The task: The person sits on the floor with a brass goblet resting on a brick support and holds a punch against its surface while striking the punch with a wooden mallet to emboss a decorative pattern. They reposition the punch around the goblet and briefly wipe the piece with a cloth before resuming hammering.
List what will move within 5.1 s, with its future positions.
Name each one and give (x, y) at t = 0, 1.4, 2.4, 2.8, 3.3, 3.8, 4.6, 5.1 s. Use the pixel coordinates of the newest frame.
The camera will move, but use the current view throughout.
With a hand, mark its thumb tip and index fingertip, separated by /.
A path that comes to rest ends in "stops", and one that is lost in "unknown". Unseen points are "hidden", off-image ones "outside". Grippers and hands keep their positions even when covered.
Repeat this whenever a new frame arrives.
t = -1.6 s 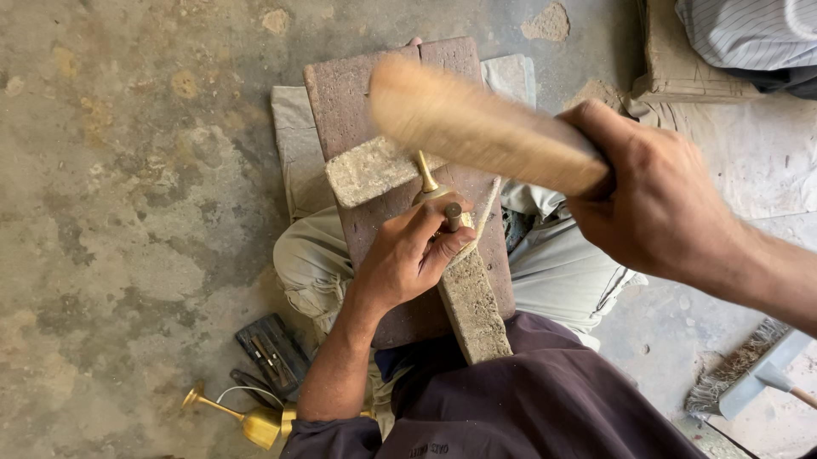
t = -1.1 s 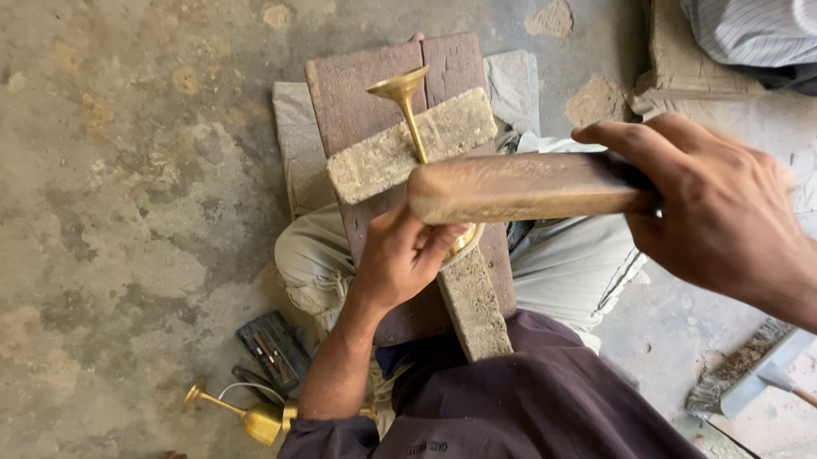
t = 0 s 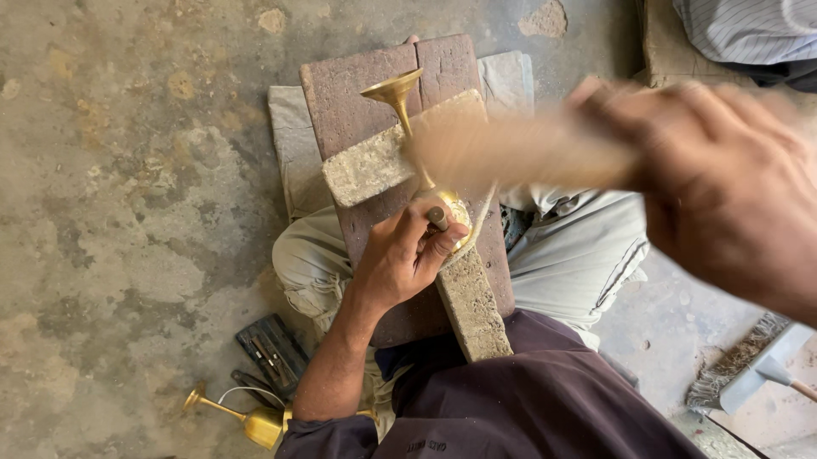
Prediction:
wooden mallet stick: (587, 150) (611, 95) (586, 125) (604, 110) (593, 140) (630, 106) (647, 158) (642, 231)
metal punch: (440, 221) (434, 215) (436, 212) (438, 211) (443, 215) (449, 210) (384, 228) (355, 296)
left hand: (461, 234)/(444, 215) (454, 234)/(445, 211) (452, 237)/(447, 204) (455, 234)/(447, 199) (456, 235)/(457, 188) (457, 237)/(460, 196) (412, 233)/(412, 229) (368, 297)/(355, 284)
right hand: (637, 161)/(609, 105) (622, 148)/(617, 58) (625, 143)/(599, 73) (620, 141)/(612, 57) (634, 144)/(609, 87) (608, 134)/(601, 73) (690, 174)/(673, 129) (610, 237)/(625, 225)

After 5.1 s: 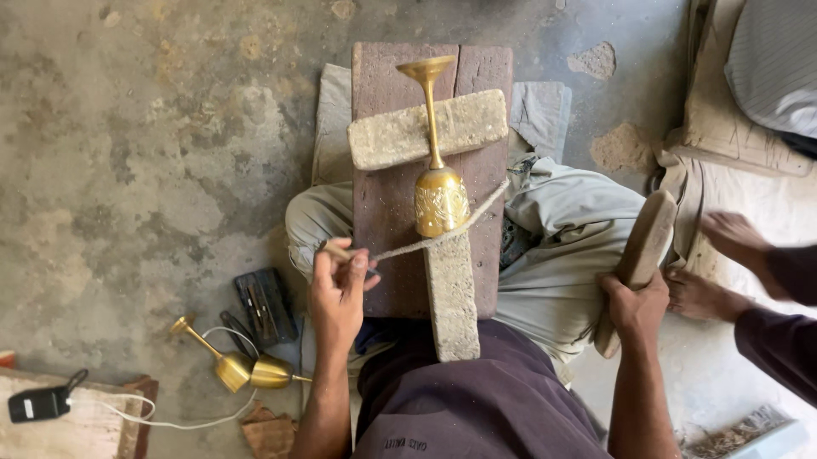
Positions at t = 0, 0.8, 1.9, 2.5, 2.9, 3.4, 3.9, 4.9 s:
wooden mallet stick: (637, 270) (624, 218) (627, 188) (504, 128) (460, 125) (455, 171) (493, 184) (506, 174)
metal punch: (347, 255) (444, 181) (388, 199) (393, 216) (400, 224) hidden hidden hidden
left hand: (359, 259)/(351, 246) (466, 205)/(453, 184) (420, 212)/(396, 192) (428, 220)/(409, 221) (426, 224)/(418, 216) (444, 235)/(441, 232) (443, 229)/(440, 225) (448, 159)/(429, 162)
right hand: (604, 269)/(622, 262) (599, 257)/(624, 211) (609, 220)/(632, 167) (589, 127)/(505, 75) (418, 161)/(377, 126) (358, 247)/(313, 230) (394, 255)/(360, 234) (409, 241)/(398, 204)

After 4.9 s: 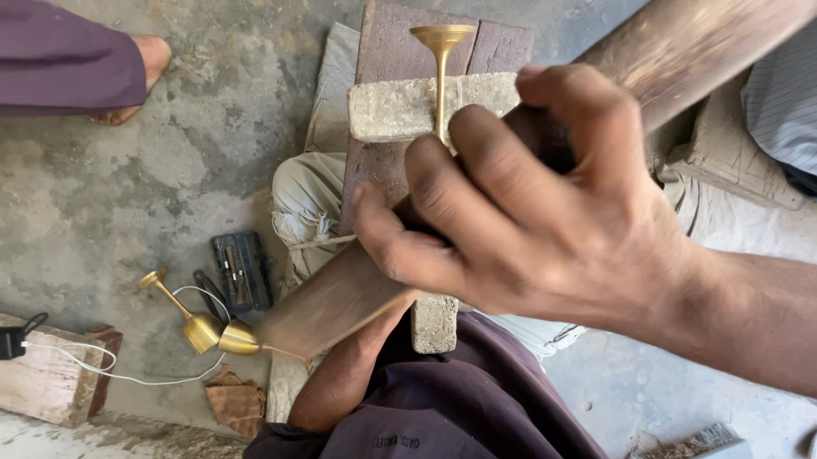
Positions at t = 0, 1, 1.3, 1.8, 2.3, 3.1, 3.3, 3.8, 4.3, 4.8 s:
wooden mallet stick: (517, 159) (538, 168) (555, 161) (514, 172) (528, 168) (647, 143) (643, 136) (581, 125) (592, 120) (625, 117)
metal punch: hidden hidden hidden hidden hidden (406, 179) (411, 178) (422, 177) (434, 176) (441, 167)
left hand: (454, 133)/(432, 134) (543, 157)/(521, 153) (568, 149)/(554, 141) (547, 109)/(530, 113) (504, 163)/(496, 173) (442, 197)/(421, 158) (450, 196)/(436, 175) (455, 191)/(439, 173) (456, 187)/(441, 172) (457, 194)/(448, 171)
right hand: (399, 220)/(392, 177) (447, 226)/(437, 214) (451, 220)/(451, 194) (455, 207)/(442, 188) (465, 219)/(448, 207) (692, 138)/(664, 73) (702, 137)/(670, 69) (632, 122)/(595, 56) (635, 125)/(596, 61) (623, 145)/(655, 93)

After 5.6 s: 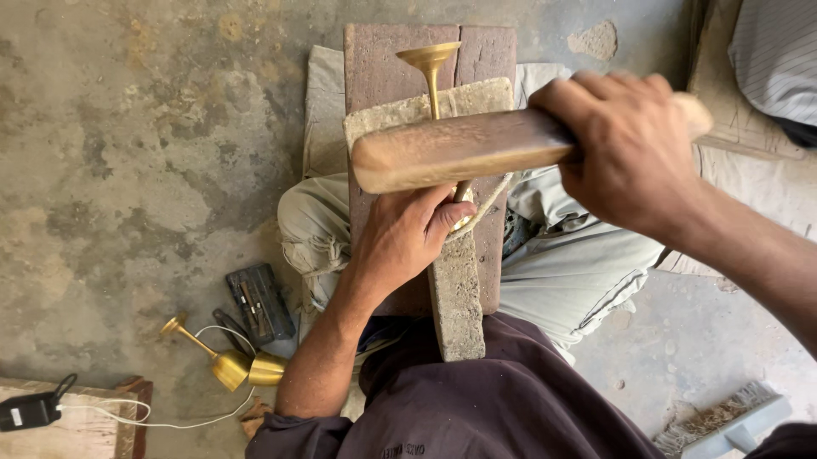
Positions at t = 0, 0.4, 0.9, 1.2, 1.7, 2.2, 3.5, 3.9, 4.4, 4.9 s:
wooden mallet stick: (530, 138) (542, 132) (536, 139) (546, 122) (579, 103) (644, 199) (647, 166) (626, 172) (555, 124) (471, 152)
metal punch: (461, 193) (464, 184) (464, 194) (469, 182) (461, 175) (409, 177) (471, 172) (472, 181) (414, 191) (410, 203)
left hand: (474, 211)/(463, 178) (473, 210)/(462, 175) (478, 212)/(468, 183) (474, 210)/(468, 175) (470, 206)/(458, 166) (436, 199)/(418, 173) (471, 203)/(468, 170) (464, 205)/(472, 174) (440, 202)/(430, 196) (434, 219)/(406, 204)
right hand: (560, 145)/(547, 107) (566, 147)/(557, 113) (563, 149)/(556, 104) (550, 150)/(558, 109) (557, 164)/(567, 120) (600, 238)/(627, 220) (612, 197)/(661, 155) (620, 176)/(647, 143) (584, 115)/(564, 88) (446, 168)/(431, 109)

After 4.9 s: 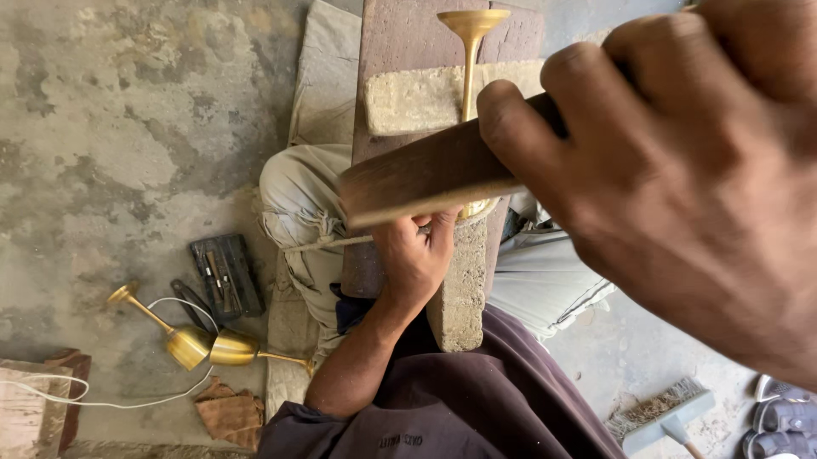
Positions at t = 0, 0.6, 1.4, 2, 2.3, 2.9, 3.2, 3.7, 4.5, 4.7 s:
wooden mallet stick: (562, 125) (549, 119) (685, 123) (720, 125) (592, 95) (574, 175) (719, 156) (656, 228) (693, 246) (686, 233)
metal punch: (434, 181) (426, 195) (492, 167) (506, 170) (455, 170) (502, 173) (526, 175) (543, 193) (518, 206) (523, 209)
left hand: (455, 201)/(426, 182) (448, 197)/(427, 184) (497, 186)/(500, 153) (488, 184)/(514, 159) (475, 191)/(458, 172) (468, 200)/(443, 174) (510, 198)/(526, 167) (504, 180)/(545, 177) (489, 203)/(518, 195) (492, 204)/(523, 195)
right hand: (528, 140)/(523, 72) (592, 91)/(512, 42) (687, 137)/(675, 66) (690, 163)/(671, 105) (625, 92)/(568, 34) (622, 177)/(566, 104) (657, 188)/(689, 142) (635, 232)/(653, 221) (631, 238)/(666, 219) (629, 221)/(658, 209)

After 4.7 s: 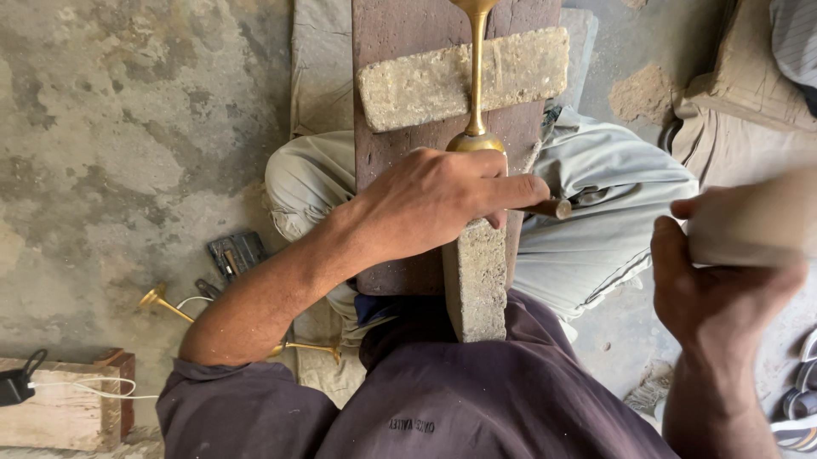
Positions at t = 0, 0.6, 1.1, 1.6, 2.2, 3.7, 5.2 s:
wooden mallet stick: (740, 229) (662, 204) (513, 147) (561, 136) (681, 150) (647, 87) (632, 94)
metal punch: (544, 207) (431, 211) (355, 214) (346, 215) (537, 145) (522, 137) (506, 146)
embossed brass goblet: (476, 115) (476, 115) (482, 131) (539, 98) stops
left hand: (508, 201)/(543, 193) (483, 211)/(508, 180) (381, 220)/(366, 206) (381, 222)/(349, 190) (550, 167)/(548, 126) (535, 160)/(524, 132) (525, 168)/(512, 147)
right hand: (669, 216)/(705, 201) (672, 219)/(693, 182) (474, 185)/(518, 150) (528, 173)/(542, 139) (643, 190)/(670, 130) (646, 130)/(657, 73) (633, 126)/(649, 74)

